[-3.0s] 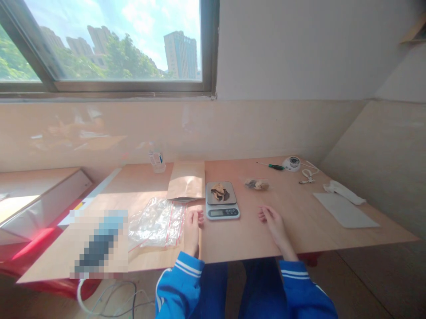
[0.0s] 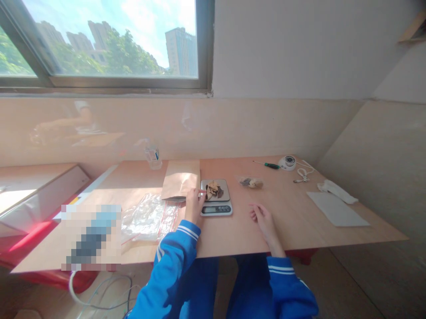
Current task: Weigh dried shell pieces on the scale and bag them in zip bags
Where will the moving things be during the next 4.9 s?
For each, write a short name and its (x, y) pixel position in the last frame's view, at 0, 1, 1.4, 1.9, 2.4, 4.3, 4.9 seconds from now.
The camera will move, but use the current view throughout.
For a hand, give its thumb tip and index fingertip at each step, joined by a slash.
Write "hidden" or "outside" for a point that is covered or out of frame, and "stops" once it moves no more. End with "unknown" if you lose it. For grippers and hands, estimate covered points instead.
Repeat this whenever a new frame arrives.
left hand: (203, 194)/(205, 193) (184, 200)/(187, 201) (180, 198)/(178, 202) (177, 201)/(173, 197) (175, 203)/(168, 199) (205, 218)/(209, 224) (218, 231)/(216, 222)
right hand: (254, 205)/(249, 206) (253, 206)/(248, 206) (253, 205)/(248, 206) (253, 205)/(248, 206) (253, 206)/(248, 206) (222, 221)/(221, 210) (220, 204)/(216, 200)

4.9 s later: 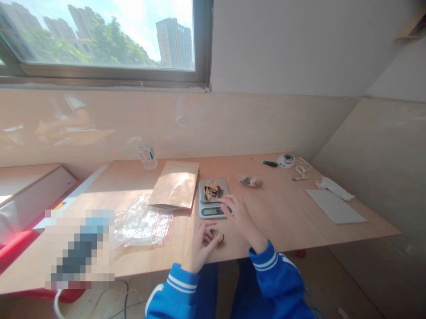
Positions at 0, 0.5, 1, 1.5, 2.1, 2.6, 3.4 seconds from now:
tan dried shell piece: (219, 237) (218, 236) (221, 192) (230, 186) (228, 185) (227, 184) (225, 188)
left hand: (220, 236)/(217, 225) (221, 241)/(221, 231) (223, 199)/(223, 187) (192, 228)/(195, 228) (195, 230)/(199, 232) stops
right hand: (221, 206)/(217, 202) (246, 203)/(244, 204) (256, 208)/(251, 209) (255, 209)/(251, 210) (237, 188)/(234, 186) (228, 185)/(227, 179) (247, 202)/(244, 199)

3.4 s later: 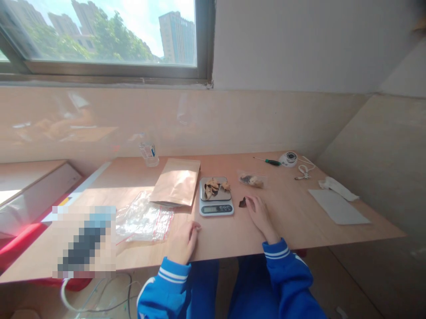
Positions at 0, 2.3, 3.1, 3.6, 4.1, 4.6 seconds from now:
clear zip bag with red seal: hidden hidden (158, 217) (167, 212) (209, 207) (227, 219)
left hand: (196, 227)/(200, 229) (171, 211)/(173, 207) (159, 223)/(157, 224) (182, 227)/(178, 233) (211, 244)/(213, 228) (217, 237)/(218, 245)
right hand: (248, 200)/(245, 197) (245, 194)/(246, 193) (244, 198)/(245, 193) (235, 209)/(229, 206) (214, 230)/(213, 227) (228, 235)/(231, 237)

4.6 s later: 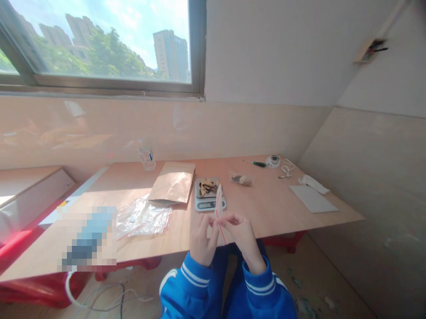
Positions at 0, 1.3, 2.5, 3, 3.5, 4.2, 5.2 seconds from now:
clear zip bag with red seal: (219, 207) (192, 201) (196, 204) (195, 202) (195, 206) (197, 203) (195, 206)
pile of dried shell pieces: (208, 188) (208, 189) (208, 187) (209, 182) (199, 182) hidden (193, 197)
left hand: (211, 222)/(212, 229) (186, 204)/(187, 212) stops
right hand: (220, 219)/(223, 222) (216, 186)/(214, 183) (200, 193)/(199, 188) (205, 183)/(203, 179) (194, 183)/(189, 172) (216, 176)/(215, 176) (201, 191)/(196, 192)

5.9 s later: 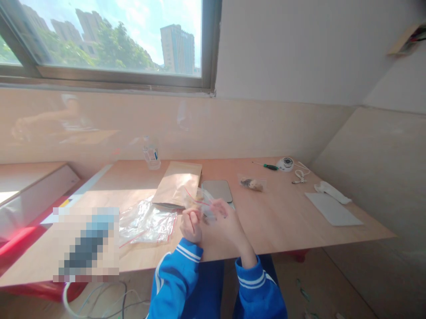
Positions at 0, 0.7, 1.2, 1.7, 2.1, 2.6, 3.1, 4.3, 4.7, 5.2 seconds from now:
clear zip bag with red seal: (203, 207) (216, 217) (216, 219) (218, 217) (219, 219) (222, 220) (221, 220) (220, 222) stops
pile of dried shell pieces: (202, 208) (215, 221) (214, 222) (218, 220) (219, 223) (222, 223) (221, 223) (220, 224) (221, 227) (218, 228)
left hand: (192, 212)/(195, 212) (195, 206)/(195, 207) (195, 203)/(195, 203) (201, 205)/(200, 207) (200, 205)/(200, 209) (205, 206)/(205, 208) (206, 207)/(205, 209) (211, 210)/(209, 211) (214, 212)/(212, 213) (217, 214)/(215, 214)
right hand: (212, 207)/(210, 208) (236, 205)/(232, 205) (232, 214)/(230, 213) (240, 209)/(233, 210) (243, 209)/(238, 212) (245, 211)/(240, 214) (241, 213)/(239, 213) (234, 213)/(233, 212) (232, 213)/(232, 212) (225, 216)/(223, 214)

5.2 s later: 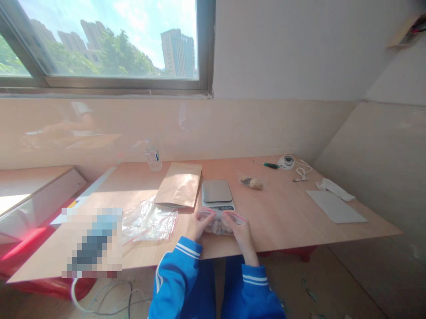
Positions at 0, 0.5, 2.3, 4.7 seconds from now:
clear zip bag with red seal: (218, 222) (217, 221) (223, 225) (263, 193)
pile of dried shell pieces: (218, 226) (217, 225) (225, 229) (264, 196)
left hand: (216, 213)/(214, 212) (214, 211)/(212, 212) (192, 205)/(203, 217) (175, 201)/(177, 198)
right hand: (224, 214)/(223, 213) (227, 210)/(227, 208) (234, 210)/(229, 216) (174, 207)/(172, 204)

